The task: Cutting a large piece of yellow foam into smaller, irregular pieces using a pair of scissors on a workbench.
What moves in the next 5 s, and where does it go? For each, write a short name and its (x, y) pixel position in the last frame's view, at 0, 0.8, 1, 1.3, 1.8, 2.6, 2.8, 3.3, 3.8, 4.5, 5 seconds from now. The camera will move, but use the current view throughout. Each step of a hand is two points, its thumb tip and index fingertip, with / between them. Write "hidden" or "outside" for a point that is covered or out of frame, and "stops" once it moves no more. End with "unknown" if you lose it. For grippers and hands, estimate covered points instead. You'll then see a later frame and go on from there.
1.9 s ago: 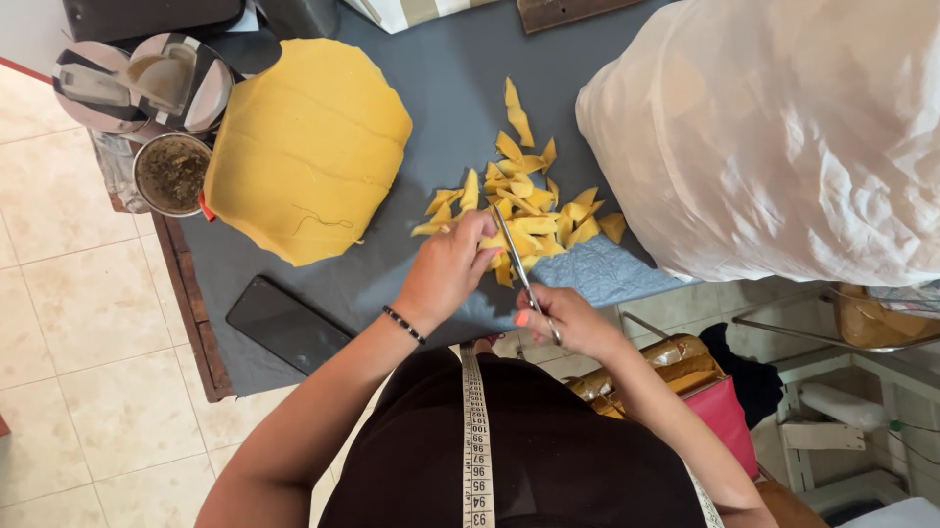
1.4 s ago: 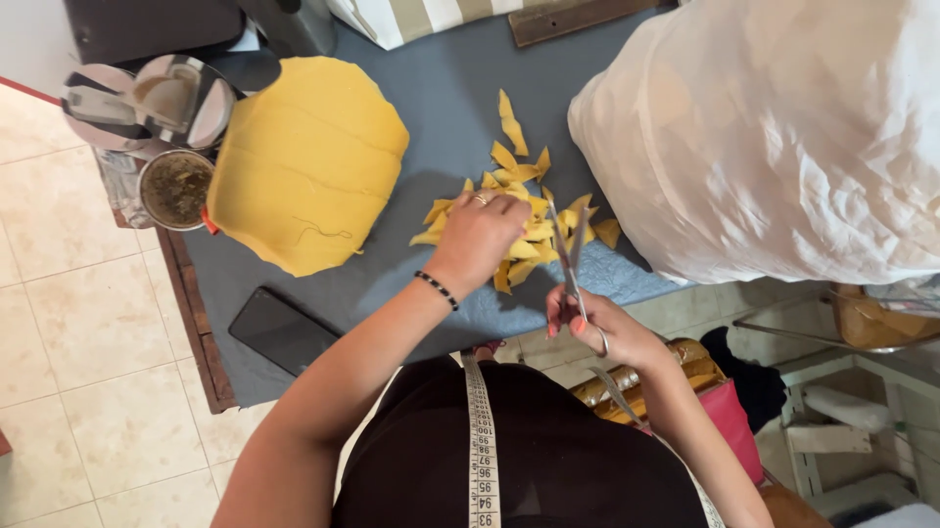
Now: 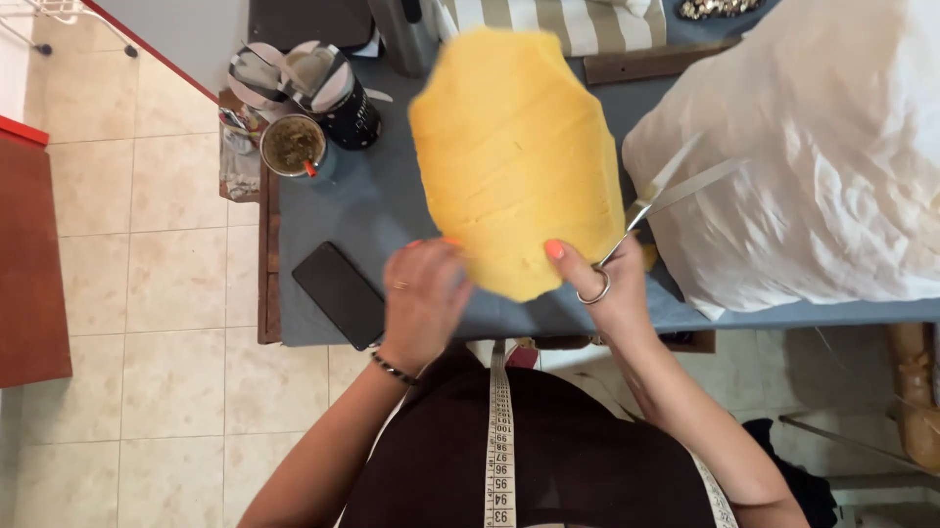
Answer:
metal scissors: (637, 214) (721, 278) (652, 247) (586, 278) (509, 287) (517, 279) (517, 279) (520, 279) (561, 274) (548, 291) (556, 287)
large yellow foam piece: (514, 164) (561, 171) (516, 218) (446, 218) (422, 220) (445, 219) (460, 227) stops
yellow foam strip: hidden hidden hidden hidden hidden (519, 241) (519, 241) (537, 246) (521, 227) (538, 248) (529, 234)
left hand: (470, 277)/(465, 262) (436, 223)/(463, 209) (417, 275)/(447, 249) (433, 250)/(435, 223) (420, 264)/(409, 228) (410, 270)/(423, 302) (463, 272)/(456, 276) (516, 246)/(518, 248) (496, 233)/(507, 218) (532, 250)/(532, 236) (518, 234)/(513, 222)
right hand: (544, 242)/(563, 221) (622, 285)/(641, 250) (575, 275)/(577, 261) (561, 315)/(556, 299) (478, 325)/(500, 326) (489, 310)/(520, 316) (494, 315)/(530, 310) (506, 318)/(537, 310) (545, 317)/(579, 303) (523, 327)/(539, 327) (535, 320)/(547, 321)

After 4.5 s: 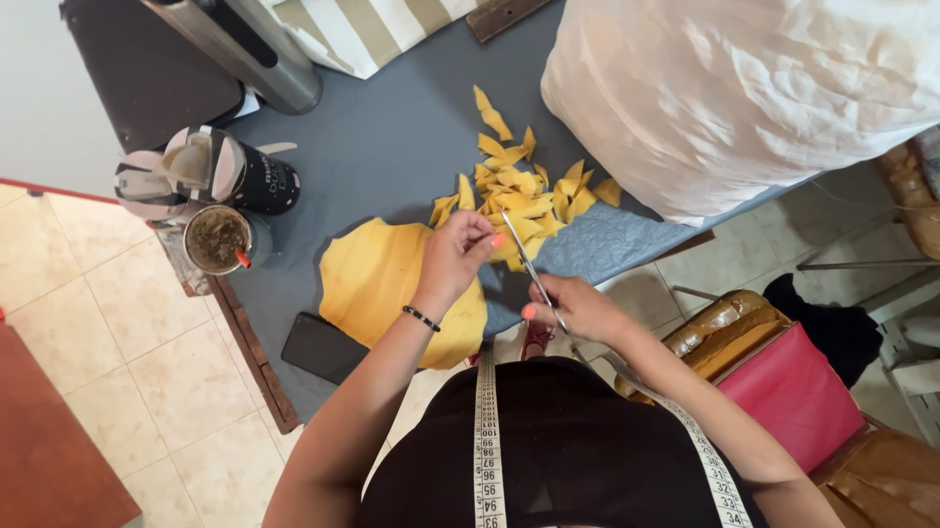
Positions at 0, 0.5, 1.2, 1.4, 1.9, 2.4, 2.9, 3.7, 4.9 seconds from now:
metal scissors: (530, 270) (536, 263) (526, 255) (540, 248) (547, 290) (556, 311) (521, 300) (507, 277) (522, 283)
large yellow foam piece: (397, 290) (397, 290) (397, 290) (397, 290) (386, 302) (381, 320) (416, 333) (433, 308) (376, 326)
yellow foam strip: (502, 235) (488, 226) (484, 223) (467, 195) hidden hidden hidden hidden hidden
left hand: (497, 241)/(491, 227) (476, 232)/(467, 221) (480, 216)/(459, 212) (465, 194)/(458, 187) (458, 317)/(464, 251) (418, 286)/(391, 225) (434, 301)/(434, 252) (467, 282)/(446, 218) (488, 266)/(474, 245)
right hand: (521, 316)/(537, 307) (530, 305)/(543, 298) (525, 289)/(539, 290) (545, 286)/(553, 288) (545, 344)/(553, 321) (545, 376)/(548, 331) (518, 357)/(536, 317) (503, 320)/(530, 294) (519, 330)/(528, 316)

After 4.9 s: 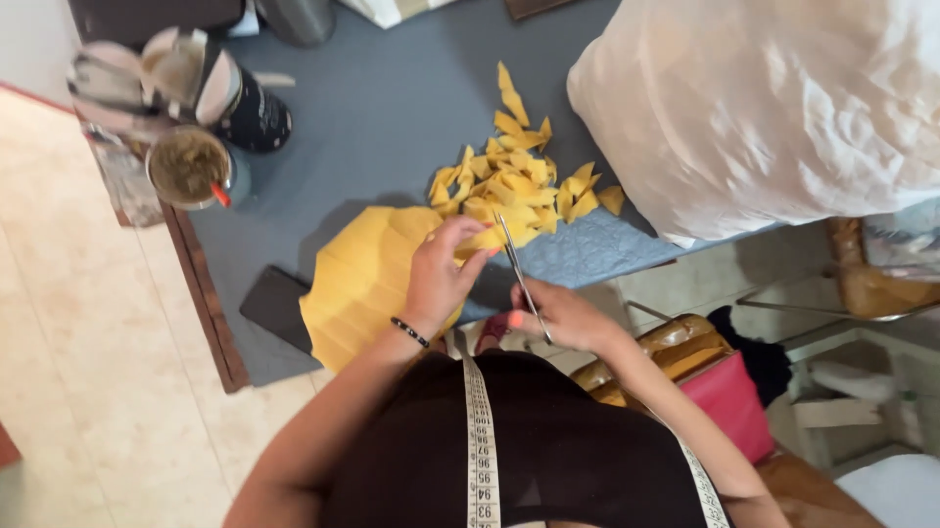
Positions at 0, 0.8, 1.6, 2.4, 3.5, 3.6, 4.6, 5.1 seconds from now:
metal scissors: (519, 274) (506, 256) (499, 270) (530, 265) (484, 283) (487, 281) (485, 286) (486, 278)
large yellow foam piece: (379, 282) (379, 282) (379, 282) (379, 282) (399, 296) (399, 295) (402, 288) (407, 290)
left hand: (491, 250)/(482, 227) (477, 245)/(469, 220) (459, 242)/(455, 229) (451, 205)/(446, 177) (385, 252)/(354, 222) (384, 250)/(352, 220) (383, 245)/(357, 211) (399, 263)/(381, 223)
right hand: (509, 321)/(517, 308) (497, 303)/(511, 296) (497, 319)/(503, 297) (522, 307)/(530, 303) (474, 326)/(496, 319) (475, 323)/(497, 320) (476, 325)/(499, 316) (475, 318)/(500, 303)

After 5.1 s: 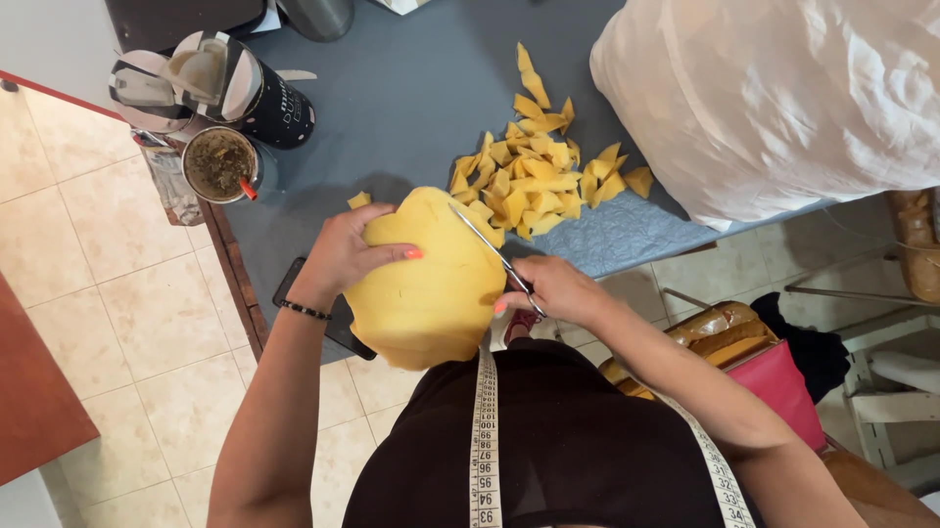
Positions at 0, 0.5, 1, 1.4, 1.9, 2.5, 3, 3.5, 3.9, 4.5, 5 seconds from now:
metal scissors: (507, 265) (510, 258) (511, 249) (497, 238) (525, 134) (510, 258) (508, 244) (497, 251) (494, 269) (497, 270) (502, 259)
large yellow foam piece: (426, 279) (428, 278) (439, 253) (428, 240) (446, 75) (428, 68) stops
yellow foam strip: (482, 227) (491, 217) (446, 122) (356, 95) (327, 92) (477, 229) (452, 221) (457, 224) (452, 224) (446, 230) (463, 237)
left hand: (418, 252)/(400, 212) (482, 223)/(485, 197) (427, 121)/(438, 119) (343, 104)/(359, 110) (269, 118)/(300, 95) (479, 237)/(480, 246) (444, 225)/(439, 210) (453, 230)/(453, 213) (446, 228)/(438, 217) (437, 230)/(429, 218) (455, 235)/(447, 228)
right hand: (496, 306)/(522, 291) (500, 297)/(535, 272) (496, 303)/(526, 280) (475, 267)/(489, 270) (483, 149)/(498, 193) (497, 309)/(508, 293) (502, 285)/(518, 287) (490, 289)/(511, 286) (488, 313)/(503, 299) (496, 313)/(508, 306) (505, 304)/(524, 301)

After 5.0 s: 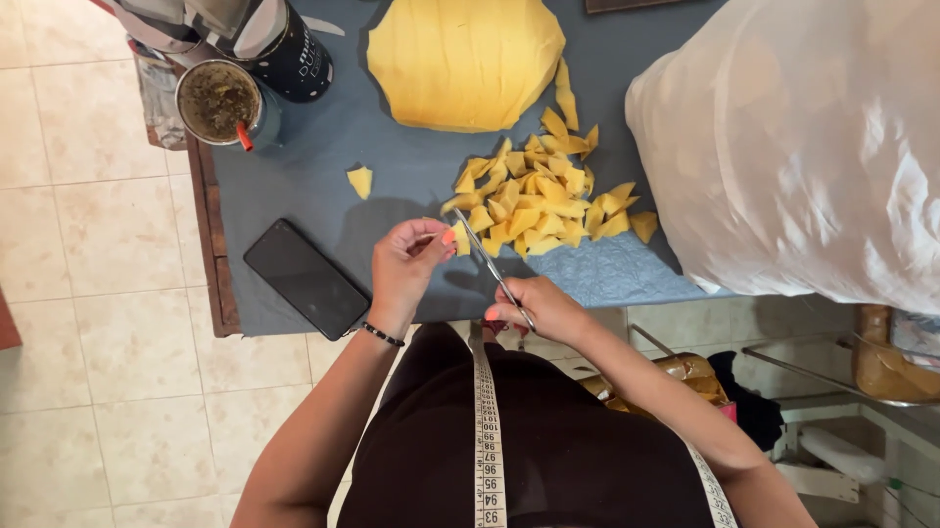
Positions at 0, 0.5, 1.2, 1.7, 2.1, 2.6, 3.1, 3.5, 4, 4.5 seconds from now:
metal scissors: (492, 268) (548, 242) (658, 154) (573, 236) (525, 273) (509, 277) (498, 281) (488, 268) (533, 269) (580, 299)
large yellow foam piece: (466, 56) (474, 47) (502, 75) (451, 213) (443, 240) (446, 243) (442, 268) (420, 263) (485, 89) outside
left hand: (451, 234)/(444, 225) (402, 115)/(408, 86) (434, 173)/(332, 62) (499, 175)/(459, 124) (479, 203)/(448, 159) (478, 209)/(466, 157) (469, 253)/(469, 208) (463, 246)/(452, 201) (601, 141)/(546, 69) (559, 71)/(575, 40)
right hand: (485, 315)/(503, 315) (513, 299)/(519, 266) (574, 166)/(588, 165) (527, 273)/(533, 250) (502, 338)/(527, 295) (498, 327)/(526, 319) (481, 329)/(501, 288) (471, 314)/(502, 313) (520, 316)/(522, 309) (553, 337)/(564, 328)

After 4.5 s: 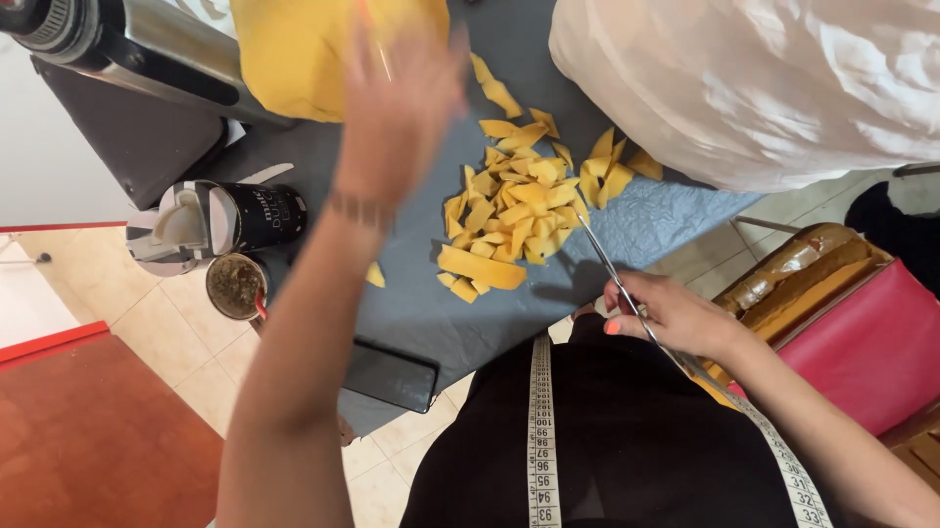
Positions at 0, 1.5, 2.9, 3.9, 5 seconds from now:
metal scissors: (611, 273) (537, 288) (536, 280) (517, 286) (509, 299)
yellow foam strip: (482, 267) (442, 311) (426, 293) (444, 286) (441, 290)
left hand: (458, 85)/(450, 53) (447, 317)/(445, 297) (434, 297)/(428, 277) (455, 280)/(449, 263) (450, 286)/(444, 278)
right hand: (600, 326)/(612, 306) (537, 350)/(548, 317) (544, 333)/(559, 313) (524, 335)/(546, 319) (523, 346)/(544, 331)

